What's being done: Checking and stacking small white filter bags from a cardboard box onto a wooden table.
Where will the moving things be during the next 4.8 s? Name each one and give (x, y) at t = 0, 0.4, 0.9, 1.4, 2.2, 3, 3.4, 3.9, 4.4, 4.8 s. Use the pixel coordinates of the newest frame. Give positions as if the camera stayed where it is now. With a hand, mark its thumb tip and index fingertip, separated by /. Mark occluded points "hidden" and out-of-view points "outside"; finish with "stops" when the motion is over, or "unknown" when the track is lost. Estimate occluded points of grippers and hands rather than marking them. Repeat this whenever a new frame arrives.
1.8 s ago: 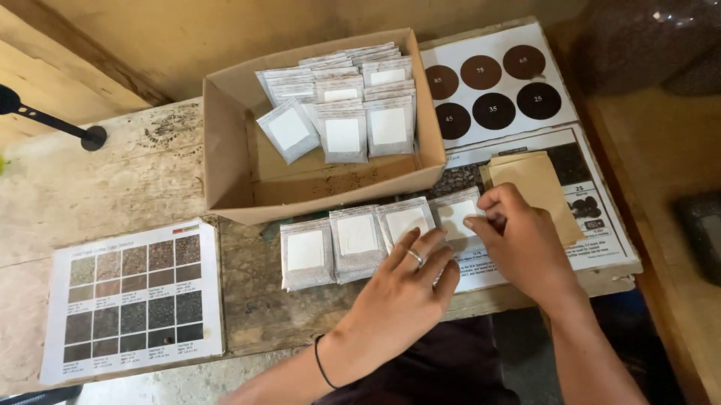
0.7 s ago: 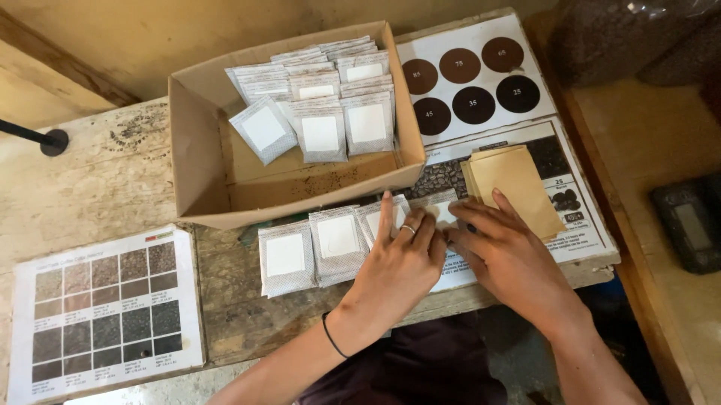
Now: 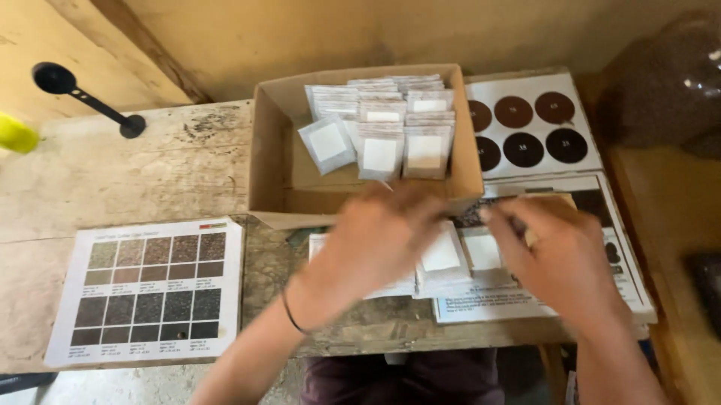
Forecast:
white filter bag: (380, 155) (380, 155) (380, 160) (387, 130) (392, 157) (391, 149) (394, 144) (398, 136) (399, 143) (398, 147)
left hand: (440, 210)/(446, 207) (354, 155)/(354, 154) (359, 159)/(358, 151) (372, 120)/(371, 120) (389, 110)/(387, 130) (381, 100)/(369, 131) (378, 93)/(378, 118) (376, 100)/(379, 114) (375, 95)/(381, 111) (378, 95)/(384, 112)
right hand: (486, 219)/(493, 213) (404, 139)/(402, 134) (394, 147)/(392, 144) (387, 109)/(397, 105) (391, 124)/(396, 109) (391, 116)/(400, 92) (389, 111)/(397, 106) (389, 96)/(393, 102) (381, 100)/(385, 106) (386, 100)/(388, 107)

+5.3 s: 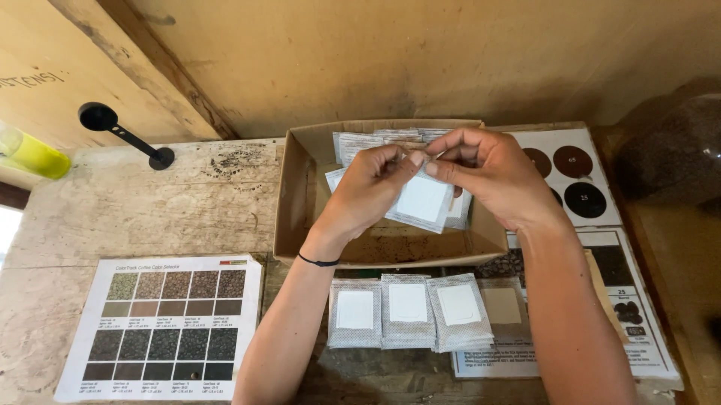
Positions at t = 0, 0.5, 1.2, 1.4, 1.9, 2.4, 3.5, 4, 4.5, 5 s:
white filter bag: (424, 197) (417, 187) (420, 184) (425, 178) (426, 163) (428, 183) (421, 188) (419, 173) (419, 171) (425, 169)
left hand: (426, 148)/(428, 174) (404, 142)/(412, 171) (406, 148)/(413, 171) (416, 161)/(418, 177) (428, 169)/(423, 162) (430, 187)/(426, 180) (412, 206)/(417, 188) (421, 203)/(421, 175) (421, 203)/(425, 178) (401, 185)/(404, 176)
right hand: (425, 170)/(428, 156) (438, 154)/(439, 152) (430, 167)/(434, 154) (432, 168)/(440, 147) (424, 174)/(432, 139) (421, 182)/(424, 147) (411, 174)/(415, 162) (421, 184)/(427, 144) (421, 183)/(427, 150) (427, 181)/(428, 161)

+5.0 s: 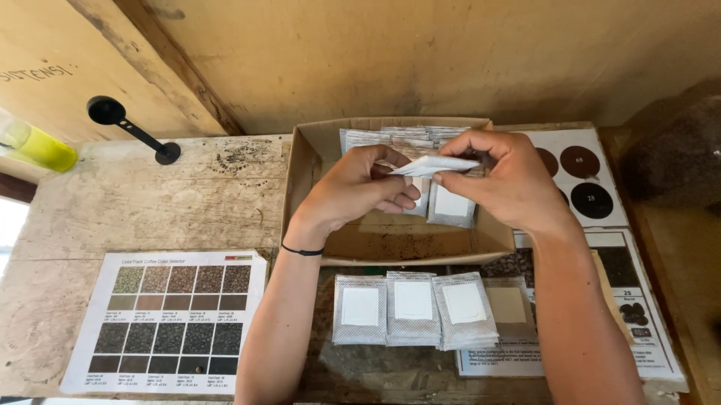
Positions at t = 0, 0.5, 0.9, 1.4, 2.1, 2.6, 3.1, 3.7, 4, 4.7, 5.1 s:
white filter bag: (434, 166) (432, 172) (426, 164) (480, 210) (520, 307) (507, 307) (509, 304) (508, 300) (512, 302) (508, 307) (508, 307)
left hand: (409, 182)/(412, 173) (409, 165)/(418, 151) (412, 170)/(416, 141) (473, 221)/(466, 196) (517, 364)/(517, 335) (498, 357)/(504, 335) (511, 350)/(511, 338) (506, 331)/(515, 337) (510, 334)/(516, 339) (510, 340)/(526, 337) (400, 199)/(403, 189)
right hand: (435, 179)/(437, 159) (439, 194)/(431, 165) (443, 171)/(448, 154) (504, 224)/(523, 220) (549, 324)/(549, 322) (537, 321)/(538, 313) (543, 321)/(543, 313) (538, 331)/(529, 325) (538, 339)/(530, 328) (540, 313)/(534, 307) (472, 195)/(469, 197)

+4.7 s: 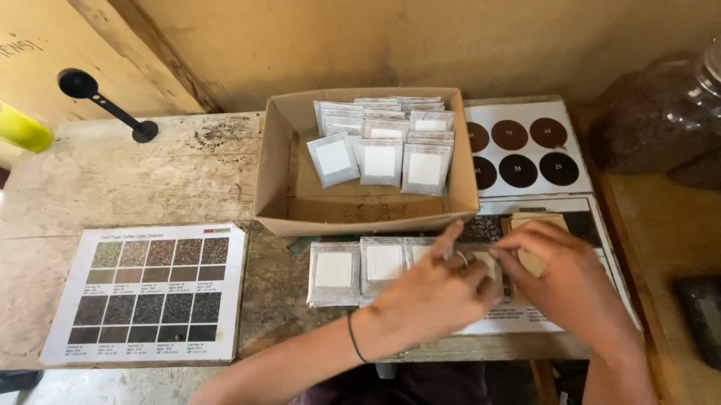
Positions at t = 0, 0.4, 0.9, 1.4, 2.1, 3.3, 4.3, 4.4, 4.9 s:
white filter bag: (425, 170) (425, 170) (425, 170) (425, 170) (421, 173) (393, 141) (391, 147) (391, 149) (389, 142)
left hand: (470, 286)/(485, 283) (368, 159)/(371, 150) (380, 177)/(377, 165) (384, 173)/(380, 162) (386, 170)/(382, 161) (383, 106)/(393, 114) (392, 101)/(395, 113) (393, 99)/(394, 113) (392, 93)/(396, 109)
right hand: (499, 262)/(494, 257) (435, 152)/(432, 155) (418, 166)/(420, 139) (422, 162)/(423, 144) (423, 160)/(422, 151) (390, 129)/(401, 141) (376, 134)/(400, 145) (373, 136)/(400, 149) (377, 129)/(402, 142)

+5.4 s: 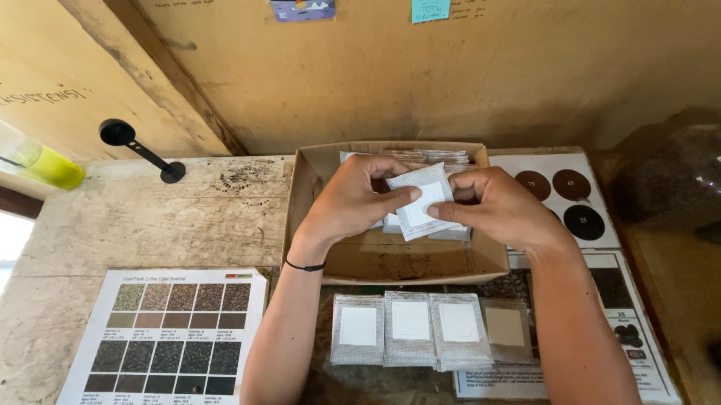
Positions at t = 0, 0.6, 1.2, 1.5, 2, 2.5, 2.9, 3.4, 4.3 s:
white filter bag: (424, 202) (429, 208) (428, 211) (429, 207) (430, 205) (430, 204) (427, 204) (433, 189) (423, 192)
left hand: (416, 193)/(418, 185) (415, 206)/(417, 183) (415, 201)/(414, 182) (415, 184)/(419, 179) (413, 186)/(416, 182) (413, 188)/(414, 174) (419, 195)/(412, 176) (430, 213)/(429, 191) (417, 176)/(417, 178)
right hand: (426, 197)/(439, 206) (441, 186)/(443, 189) (431, 193)/(439, 198) (440, 178)/(447, 195) (437, 177)/(442, 194) (432, 188)/(443, 194) (431, 189)/(430, 170) (444, 179)/(437, 160) (426, 196)/(430, 194)

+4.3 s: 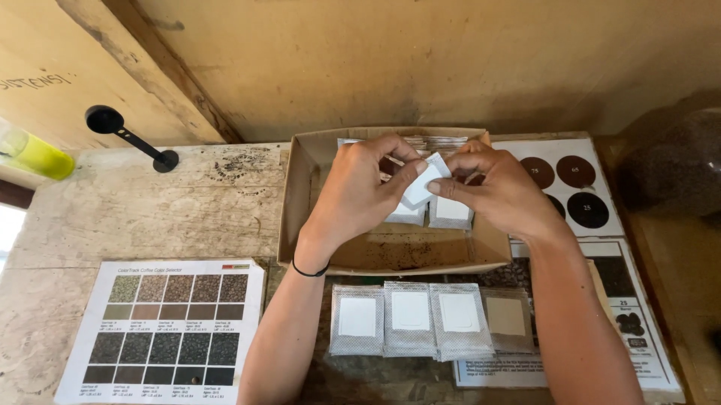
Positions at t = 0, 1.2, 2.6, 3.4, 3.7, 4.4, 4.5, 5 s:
white filter bag: (425, 182) (437, 177) (457, 182) (459, 190) (458, 184) (450, 183) (450, 183) (452, 191)
left hand: (419, 165)/(418, 168) (417, 183)/(419, 167) (460, 216)/(457, 217) (458, 217)/(454, 226) (453, 216)/(451, 221) (450, 215)/(454, 208) (449, 216)/(452, 213) (446, 224)/(445, 230)
right hand: (428, 186)/(431, 184) (432, 181)/(428, 172) (455, 163)/(457, 146) (448, 160)/(453, 141) (452, 174)/(458, 131) (465, 175)/(460, 149) (465, 179)/(463, 142) (443, 211)/(441, 166)

